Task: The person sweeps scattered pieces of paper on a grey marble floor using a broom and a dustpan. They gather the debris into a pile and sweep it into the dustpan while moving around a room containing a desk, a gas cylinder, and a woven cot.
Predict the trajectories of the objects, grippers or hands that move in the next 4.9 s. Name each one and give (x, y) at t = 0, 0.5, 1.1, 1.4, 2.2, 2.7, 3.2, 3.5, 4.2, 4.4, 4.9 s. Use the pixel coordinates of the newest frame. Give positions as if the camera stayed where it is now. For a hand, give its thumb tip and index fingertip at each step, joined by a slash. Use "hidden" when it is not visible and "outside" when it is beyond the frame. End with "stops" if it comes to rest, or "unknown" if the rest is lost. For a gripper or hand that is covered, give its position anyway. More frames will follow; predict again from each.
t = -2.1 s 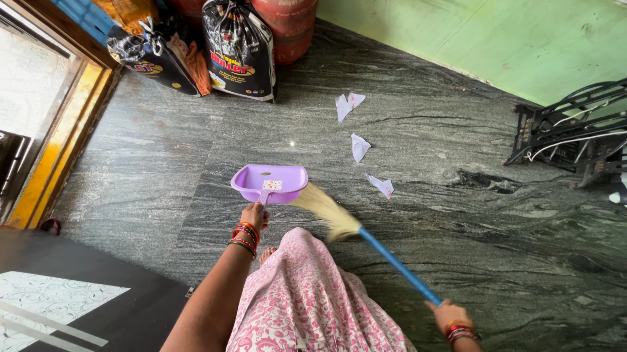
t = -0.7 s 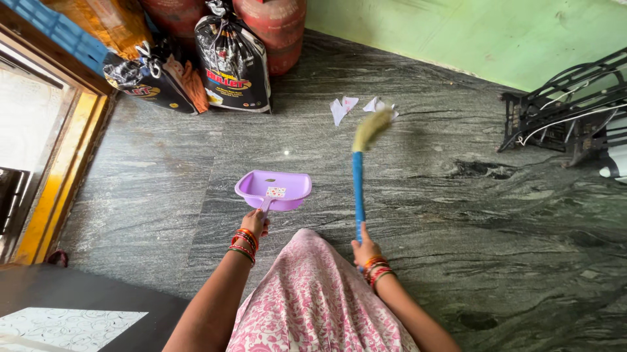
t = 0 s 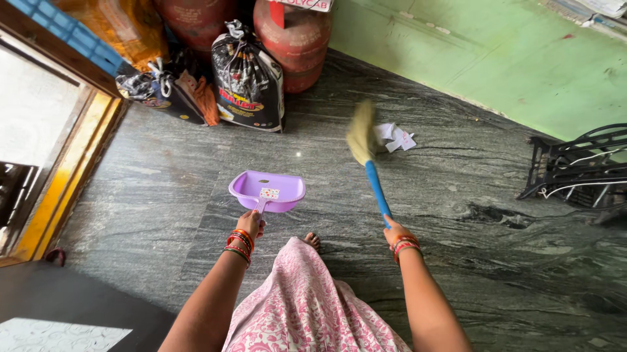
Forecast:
purple plastic dustpan: (267, 191) (286, 153) (282, 136) (283, 118) (297, 97) (299, 100) (301, 97) (296, 92) (298, 90) (310, 83) (365, 79)
grass broom with blue handle: (371, 168) (376, 142) (360, 108) (387, 146) (337, 162) (325, 156) (331, 172) (361, 157) (366, 97) (398, 113) (401, 100)
white paper scrap: (384, 131) (423, 214) stops
triangular pink-marked paper scrap: (391, 130) (472, 165) stops
left hand: (256, 211)/(263, 217) (272, 174)/(278, 179) (266, 155)/(273, 161) (267, 135)/(273, 139) (275, 107)/(280, 115) (277, 109)/(282, 117) (275, 107)/(279, 115) (268, 106)/(274, 111) (275, 100)/(280, 106) (290, 93)/(294, 101) (340, 84)/(342, 94)
right hand: (385, 229)/(385, 214) (357, 214)/(363, 198) (371, 166)/(366, 155) (364, 188)/(373, 178) (329, 239)/(329, 227) (305, 249)/(311, 238) (317, 248)/(320, 237) (326, 221)/(335, 212) (365, 161)/(363, 160) (375, 170)/(377, 164) (382, 168)/(382, 161)

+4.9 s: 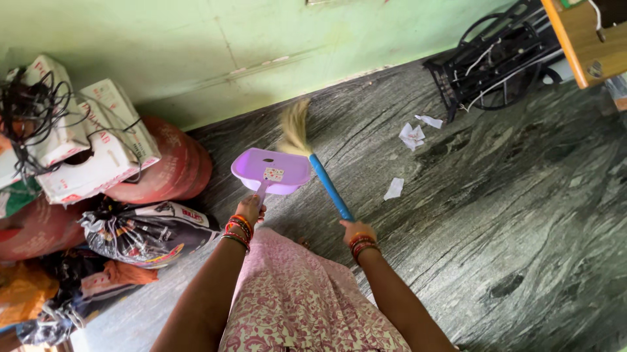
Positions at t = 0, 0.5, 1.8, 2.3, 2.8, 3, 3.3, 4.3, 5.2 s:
purple plastic dustpan: (271, 171) (294, 146) (310, 110) (331, 114) (353, 114) (354, 112) (346, 108) (349, 118) (259, 150)
grass broom with blue handle: (315, 161) (374, 173) (373, 94) (429, 131) (447, 123) (413, 93) (412, 87) (421, 96) (304, 166)
white paper scrap: (413, 139) (413, 139) (413, 139) (449, 134) (502, 183) (492, 199) stops
narrow white paper scrap: (429, 121) (429, 121) (429, 121) (463, 97) (519, 143) (495, 185) stops
left hand: (256, 194)/(264, 198) (280, 165)/(286, 171) (291, 135)/(295, 134) (312, 138)/(314, 138) (334, 137)/(336, 137) (334, 137)/(336, 136) (330, 138)/(330, 136) (334, 148)/(336, 147) (250, 173)/(255, 174)
right hand: (348, 231)/(342, 222) (357, 232)/(361, 221) (367, 155)/(367, 147) (418, 175)/(417, 170) (408, 175)/(412, 167) (400, 156)/(402, 148) (391, 130)/(392, 123) (432, 140)/(427, 134) (337, 247)/(332, 233)

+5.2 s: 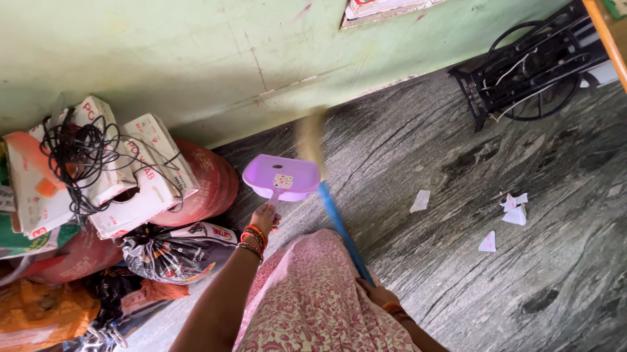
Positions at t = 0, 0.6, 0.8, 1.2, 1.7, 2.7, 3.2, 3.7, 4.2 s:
purple plastic dustpan: (281, 178) (281, 186) (292, 192) (307, 200) (327, 225) (326, 233) (329, 236) (330, 240) (380, 236)
grass broom with blue handle: (326, 194) (362, 199) (409, 229) (347, 229) (394, 270) (342, 270) (443, 285) (322, 279) (414, 300)
white paper scrap: (420, 201) (420, 201) (428, 224) (469, 233) stops
left hand: (273, 202)/(278, 202) (269, 213)/(275, 214) (279, 219)/(284, 218) (296, 229)/(301, 229) (317, 248)/(323, 251) (314, 257)/(319, 257) (317, 258)/(322, 260) (317, 262)/(322, 262) (352, 267)/(354, 260)
right hand: (361, 279)/(356, 263) (369, 268)/(368, 252) (391, 285)/(398, 270) (370, 329)/(369, 307) outside/(425, 344) (398, 350)/(395, 342) outside outside/(359, 347) outside

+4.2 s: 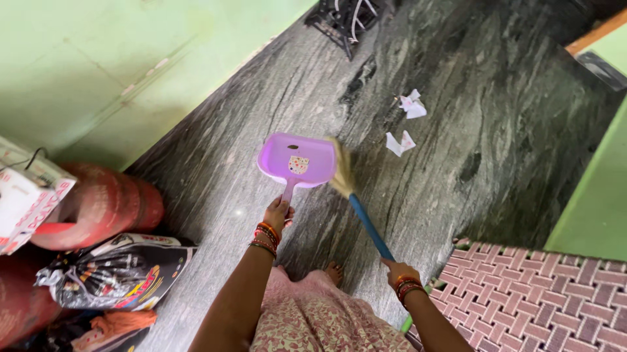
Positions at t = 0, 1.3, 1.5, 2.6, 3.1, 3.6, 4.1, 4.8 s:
purple plastic dustpan: (297, 161) (391, 152) (402, 148) (443, 96) (478, 82) (506, 79) (530, 41) outside
grass broom with blue handle: (354, 199) (467, 219) (450, 243) (508, 163) (585, 118) (583, 115) (591, 52) (594, 30)
left hand: (286, 201)/(288, 195) (377, 177)/(379, 180) (388, 171)/(390, 175) (431, 111)/(431, 115) (470, 101)/(471, 105) (498, 99)/(496, 102) (521, 59)/(517, 66) (564, 3)/(556, 16)
right hand: (388, 273)/(380, 259) (485, 301)/(487, 296) (457, 300)/(457, 299) (500, 204)/(506, 212) (582, 177)/(580, 184) (584, 152)/(586, 160) (613, 110)/(615, 111) (625, 72)/(625, 75)

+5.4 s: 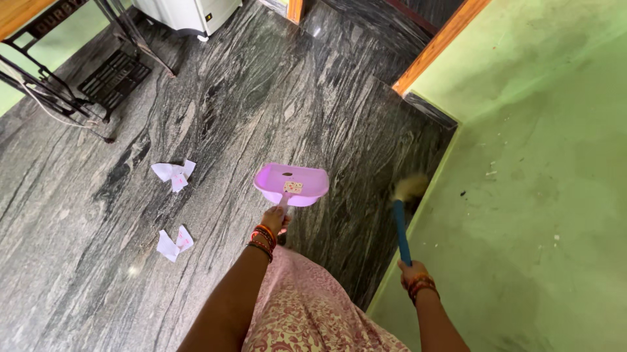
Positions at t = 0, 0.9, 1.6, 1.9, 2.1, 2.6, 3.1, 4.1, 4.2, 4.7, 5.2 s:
purple plastic dustpan: (291, 185) (263, 167) (273, 196) (260, 191) (242, 189) (214, 208) (190, 219) (125, 223) (123, 228) (133, 257) (149, 290)
grass broom with blue handle: (400, 215) (340, 123) (306, 169) (288, 128) (303, 102) (262, 144) (217, 134) (131, 165) (107, 181) (130, 153) (73, 241)
white paper scrap: (163, 171) (163, 171) (163, 171) (163, 171) (163, 171) (163, 171) (163, 171) (163, 171) (163, 171) (163, 171) (21, 308)
narrow white paper scrap: (187, 169) (187, 169) (187, 169) (187, 169) (187, 169) (187, 169) (187, 169) (187, 169) (187, 169) (187, 169) (21, 325)
left hand: (282, 204)/(288, 206) (271, 189)/(275, 187) (290, 210)/(295, 206) (278, 207)/(282, 203) (262, 207)/(267, 202) (236, 221)/(239, 216) (211, 230)/(217, 226) (156, 234)/(157, 228) (153, 235)/(156, 228) (164, 254)/(164, 247) (181, 284)/(179, 276)
right hand: (396, 258)/(400, 268) (392, 169)/(397, 161) (364, 166)/(364, 162) (363, 139)/(359, 129) (359, 128)/(364, 125) (315, 155)/(315, 147) (293, 140)/(286, 127) (193, 155)/(191, 148) (177, 156)/(174, 151) (192, 140)/(188, 132) (140, 191)/(144, 188)

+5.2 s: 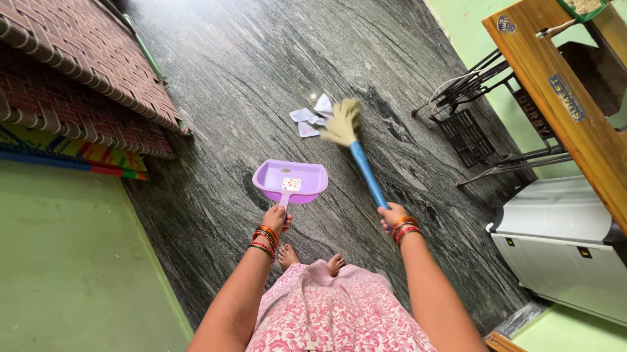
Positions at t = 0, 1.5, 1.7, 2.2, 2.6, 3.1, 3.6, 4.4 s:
purple plastic dustpan: (290, 181) (258, 205) (259, 207) (267, 185) (269, 184) (274, 168) (275, 166) (282, 172)
grass broom with blue handle: (357, 150) (315, 200) (293, 169) (292, 172) (299, 146) (303, 131) (314, 176) (333, 203)
white paper scrap: (302, 115) (307, 173) (276, 156) (254, 117) (261, 121) (364, 36) (412, 57) (412, 57)
white paper scrap: (323, 105) (318, 57) stops
narrow white paper scrap: (319, 121) (327, 67) stops
left hand: (283, 206)/(290, 205) (258, 228)/(265, 227) (261, 231)/(268, 231) (270, 211)/(275, 207) (275, 209)/(281, 204) (283, 192)/(287, 189) (284, 193)/(287, 188) (287, 195)/(292, 193)
right hand: (377, 210)/(378, 213) (334, 249)/(337, 252) (327, 210)/(331, 212) (369, 218)/(354, 209) (361, 162)/(368, 161) (387, 175)/(374, 174) (401, 183)/(392, 184) (420, 231)/(402, 225)

